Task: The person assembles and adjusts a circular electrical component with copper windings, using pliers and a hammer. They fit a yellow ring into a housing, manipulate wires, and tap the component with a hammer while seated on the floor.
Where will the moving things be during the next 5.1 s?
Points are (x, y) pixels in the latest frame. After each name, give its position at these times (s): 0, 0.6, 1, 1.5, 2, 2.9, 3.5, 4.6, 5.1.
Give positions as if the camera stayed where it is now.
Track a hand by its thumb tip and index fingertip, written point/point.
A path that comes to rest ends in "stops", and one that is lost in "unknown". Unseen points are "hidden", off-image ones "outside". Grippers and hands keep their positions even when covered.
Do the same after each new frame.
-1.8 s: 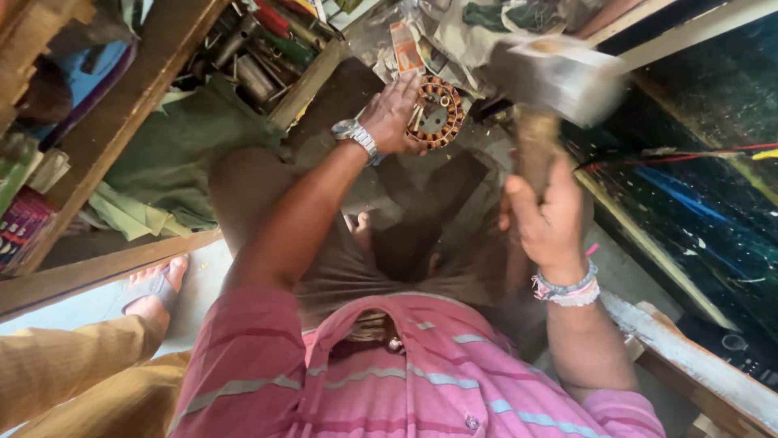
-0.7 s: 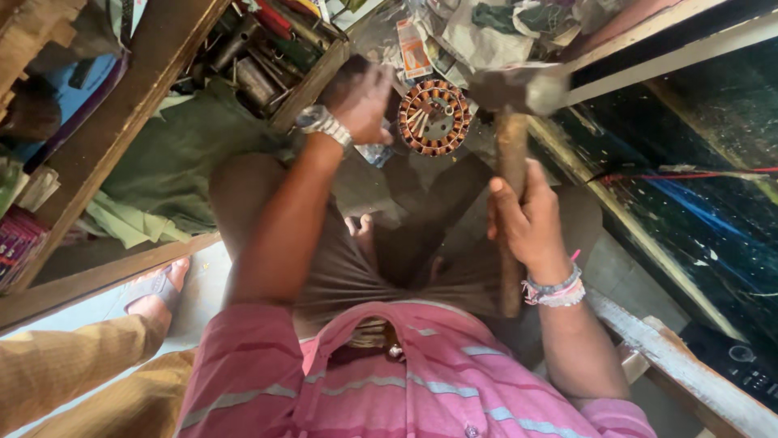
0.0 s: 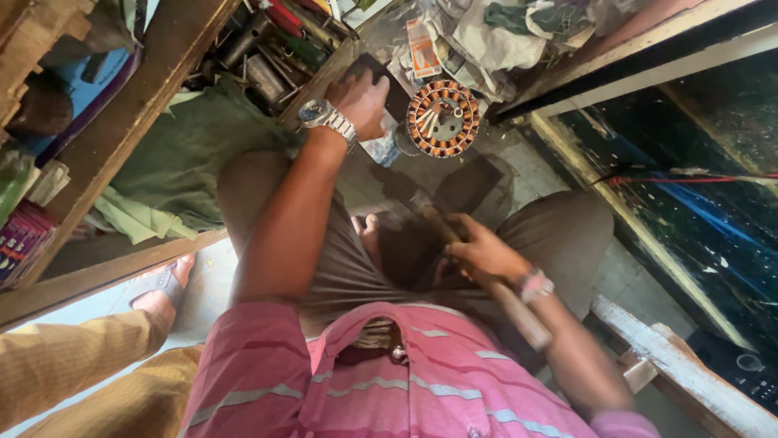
wooden-handled hammer: (447, 236) (427, 226) stops
round stator with copper windings: (442, 118) (442, 123) (452, 117) (480, 100) (475, 102) (484, 103) (475, 110) (388, 176) (312, 150)
left hand: (380, 131)/(379, 87) (413, 115)/(411, 96) (429, 116)/(426, 100) (446, 99)/(448, 60) (450, 107)/(445, 77) (460, 119)/(461, 72) (443, 104)/(451, 76) (379, 27)/(364, 4) (415, 37)/(406, 9)
right hand: (449, 246)/(449, 219) (481, 132)/(477, 133) (477, 118)/(468, 128) (504, 118)/(501, 99) (494, 124)/(496, 99) (494, 124)/(501, 99) (495, 119)/(508, 84) (394, 181)/(399, 169) (317, 159)/(319, 151)

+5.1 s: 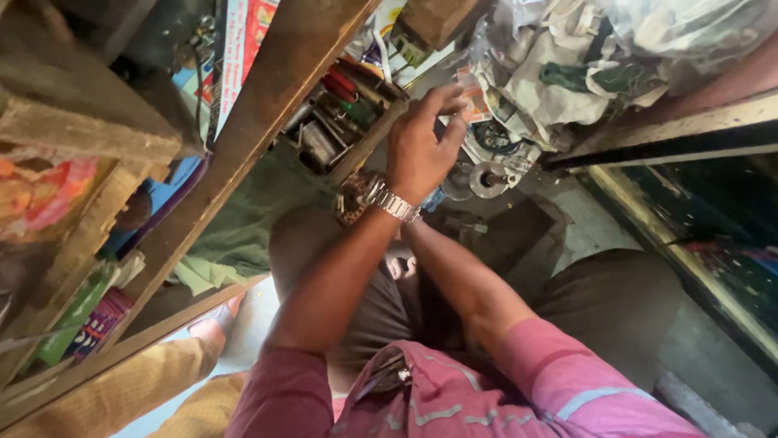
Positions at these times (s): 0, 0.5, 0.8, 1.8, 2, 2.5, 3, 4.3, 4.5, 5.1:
short steel shaft: hidden hidden hidden (521, 162) (515, 165) (513, 236) (530, 167) (521, 157) (534, 148) (540, 135)
left hand: (464, 112)/(456, 87) (475, 139)/(478, 117) (512, 197)/(514, 174) (491, 158)/(497, 150) (488, 177)/(490, 166) (502, 234)/(498, 224) (521, 174)/(514, 165) (510, 168)/(503, 162) (509, 168)/(504, 157) (505, 165)/(507, 146)
right hand: (363, 202)/(365, 193) (446, 256)/(443, 251) (513, 227)/(518, 220) (549, 172)/(560, 155) (547, 172)/(561, 152) (469, 155)/(480, 160) (351, 121)/(355, 118) (326, 107)/(323, 92) (348, 78)/(345, 74) (346, 61)/(352, 56)

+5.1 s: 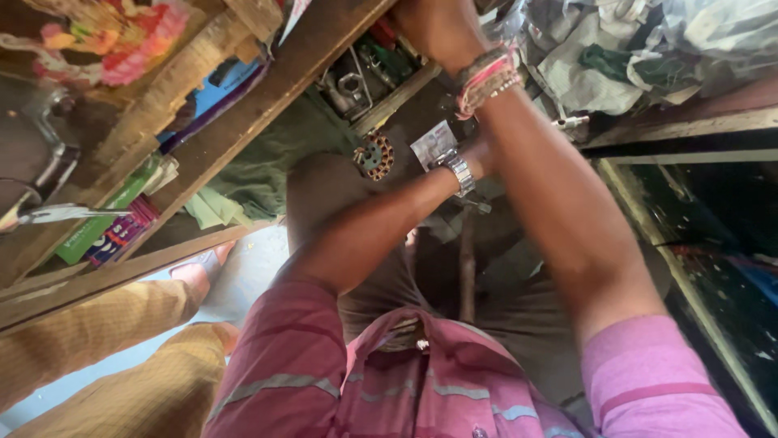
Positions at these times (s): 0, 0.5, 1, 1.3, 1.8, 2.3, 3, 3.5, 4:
short steel shaft: (564, 124) (523, 128) (470, 149) (470, 155) (480, 168) (478, 179) (481, 176) stops
long flat metal file: hidden (504, 67) (514, 165) (517, 174) (518, 161) (527, 157) (513, 165) (522, 157) (526, 160)
left hand: (524, 149)/(529, 131) (526, 127)/(519, 134) (468, 154)/(462, 161) (458, 168)/(456, 172) (471, 179)/(464, 180) (473, 188)/(464, 195) (476, 184)/(464, 197) (469, 179)/(464, 193) (476, 177)/(461, 182)
right hand: (395, 9)/(400, 5) (610, 144)/(587, 164) (518, 270)/(511, 272) (521, 269)/(506, 260) (509, 230)/(506, 220) (528, 214)/(537, 201) (522, 221)/(535, 193) (523, 220)/(536, 198) (526, 222)/(541, 200)

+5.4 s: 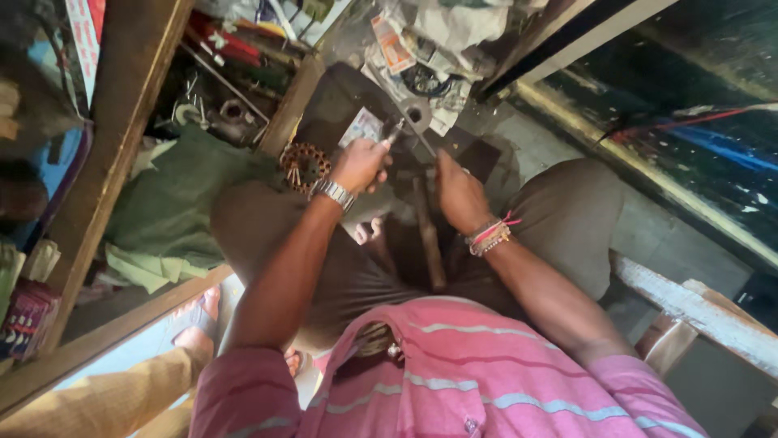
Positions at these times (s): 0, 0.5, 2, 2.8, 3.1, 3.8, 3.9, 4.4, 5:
short steel shaft: (389, 140) (391, 135) (424, 135) (387, 137) (387, 137) (392, 133) (390, 138) stops
long flat metal file: (411, 127) (417, 108) (487, 91) (434, 99) (426, 105) (421, 114) (419, 119) (414, 127) (410, 128)
left hand: (389, 144)/(386, 163) (386, 142)/(386, 162) (410, 146)/(405, 151) (386, 149)/(369, 138) (386, 150)/(372, 147) (390, 144)/(376, 147) (391, 147)/(376, 145) (392, 153)/(375, 143) (392, 155)/(378, 143)
right hand: (443, 172)/(444, 153) (443, 172)/(446, 147) (448, 135)/(455, 115) (450, 156)/(457, 133) (445, 168)/(449, 140) (444, 163)/(446, 137) (442, 167)/(444, 141) stops

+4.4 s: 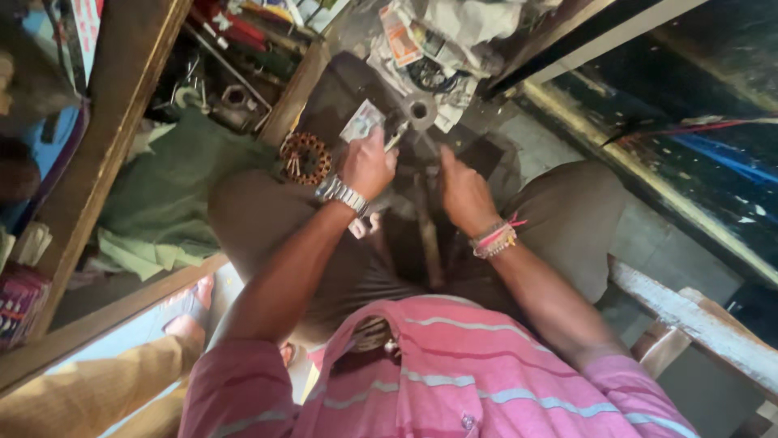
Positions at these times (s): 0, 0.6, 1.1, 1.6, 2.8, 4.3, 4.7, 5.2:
short steel shaft: (393, 140) (393, 142) (406, 134) (424, 139) (409, 106) (400, 113) (395, 118) (405, 109)
long flat metal file: (419, 127) (415, 127) (454, 82) (494, 79) (448, 77) (427, 91) (410, 111) (435, 84)
left hand: (395, 152)/(379, 141) (395, 154)/(381, 141) (403, 149)/(389, 142) (414, 150)/(405, 138) (401, 119)/(390, 123) (403, 117)/(397, 122) (401, 113)/(397, 126) (399, 115)/(390, 119)
right hand: (446, 172)/(447, 143) (443, 172)/(444, 143) (441, 149)/(452, 121) (454, 131)/(469, 106) (448, 158)/(458, 116) (445, 160)/(451, 119) (444, 162)/(446, 122) (451, 157)/(462, 117)

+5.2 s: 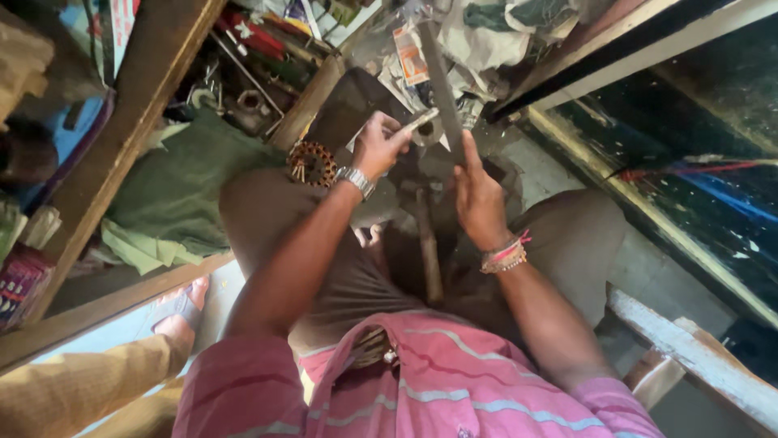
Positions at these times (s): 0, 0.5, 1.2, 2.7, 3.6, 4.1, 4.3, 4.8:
short steel shaft: (413, 124) (408, 125) (413, 122) (438, 150) (431, 129) (409, 128) stops
long flat metal file: (445, 101) (427, 120) (441, 109) (495, 94) (494, 93) (430, 117) (436, 102) (432, 101)
left hand: (407, 129)/(398, 132) (409, 126)/(403, 137) (410, 128)/(402, 133) (437, 156)/(433, 143) (422, 135)/(424, 125) (411, 131)/(401, 132) stops
right hand: (456, 173)/(469, 135) (450, 180)/(455, 138) (457, 176)/(464, 134) (460, 139)/(482, 117) (467, 135)/(481, 120) (448, 172)/(458, 131) (446, 172)/(454, 132) (449, 173)/(451, 131)

